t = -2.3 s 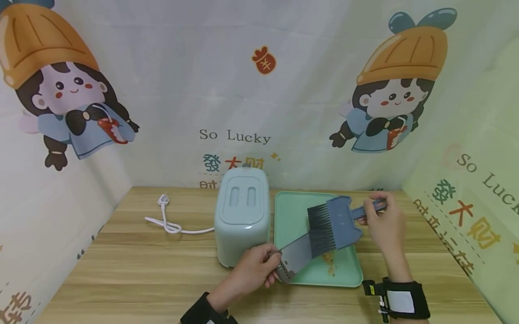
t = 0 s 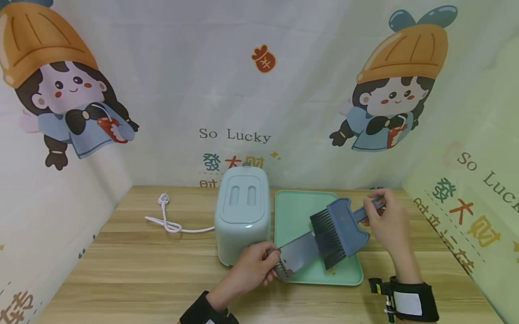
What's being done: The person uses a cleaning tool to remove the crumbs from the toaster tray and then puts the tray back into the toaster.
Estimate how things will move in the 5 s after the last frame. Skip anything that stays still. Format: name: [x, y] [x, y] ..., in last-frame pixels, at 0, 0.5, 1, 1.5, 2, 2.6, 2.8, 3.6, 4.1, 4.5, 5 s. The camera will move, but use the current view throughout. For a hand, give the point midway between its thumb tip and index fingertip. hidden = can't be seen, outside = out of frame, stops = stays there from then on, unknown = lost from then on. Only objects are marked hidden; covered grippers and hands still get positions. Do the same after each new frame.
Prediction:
blue hand brush: [348, 226] [355, 217] [357, 230] [345, 229] [361, 223] [364, 228] [358, 227] [337, 217] [355, 223] [354, 212] [363, 216]
right hand: [354, 195] [364, 192] [362, 198] [350, 198] [364, 195] [363, 199] [361, 198] [353, 194] [365, 198] [369, 193] [373, 194]

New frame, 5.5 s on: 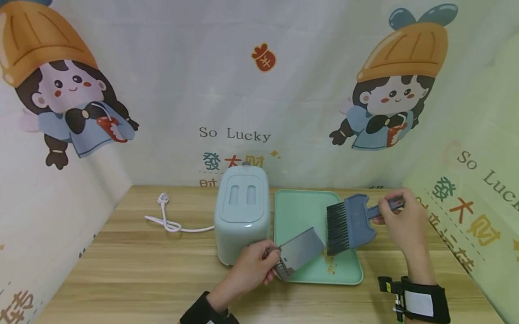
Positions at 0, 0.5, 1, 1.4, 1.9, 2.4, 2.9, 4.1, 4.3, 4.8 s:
blue hand brush: [358, 221] [338, 230] [357, 230] [352, 212] [357, 225] [373, 219] [377, 201] [396, 226] [396, 230] [395, 235]
right hand: [367, 196] [349, 199] [362, 201] [365, 193] [368, 201] [386, 197] [396, 200] [399, 229] [396, 240] [391, 250]

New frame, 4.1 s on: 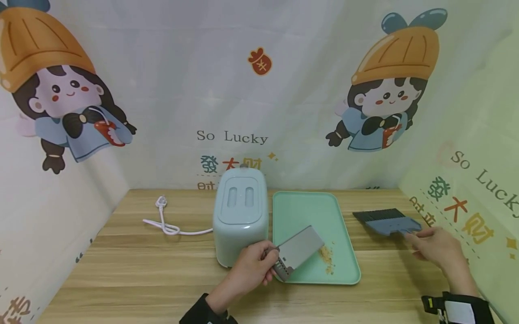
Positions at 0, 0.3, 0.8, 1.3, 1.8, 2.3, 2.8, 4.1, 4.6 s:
blue hand brush: [392, 225] [392, 230] [392, 234] stops
metal crumb tray with gray handle: [298, 251] [298, 251] [299, 251] [300, 250] [301, 241] [298, 234] [302, 232] hidden hidden
left hand: [273, 248] [273, 248] [274, 248] [274, 247] [276, 244] [276, 241] [269, 239] [226, 183] unknown
right hand: [396, 229] [393, 239] [388, 250] [378, 238] [310, 245] [282, 249] [288, 247] unknown

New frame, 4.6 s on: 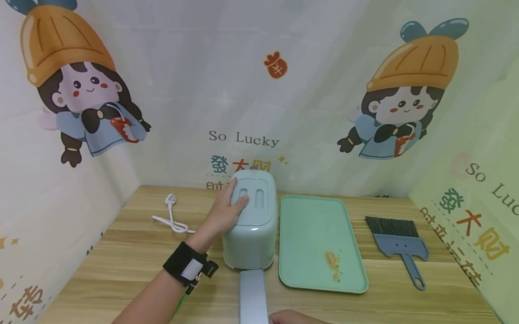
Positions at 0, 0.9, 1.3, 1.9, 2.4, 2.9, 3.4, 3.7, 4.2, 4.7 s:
metal crumb tray with gray handle: hidden [246, 295] [246, 288] [245, 287] [245, 284] [245, 282] [246, 281] stops

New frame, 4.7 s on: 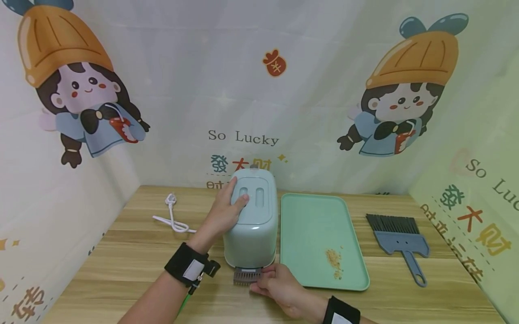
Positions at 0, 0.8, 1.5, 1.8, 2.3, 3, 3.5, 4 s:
right hand: [252, 269] [262, 267] [265, 246] [261, 245] [262, 244] stops

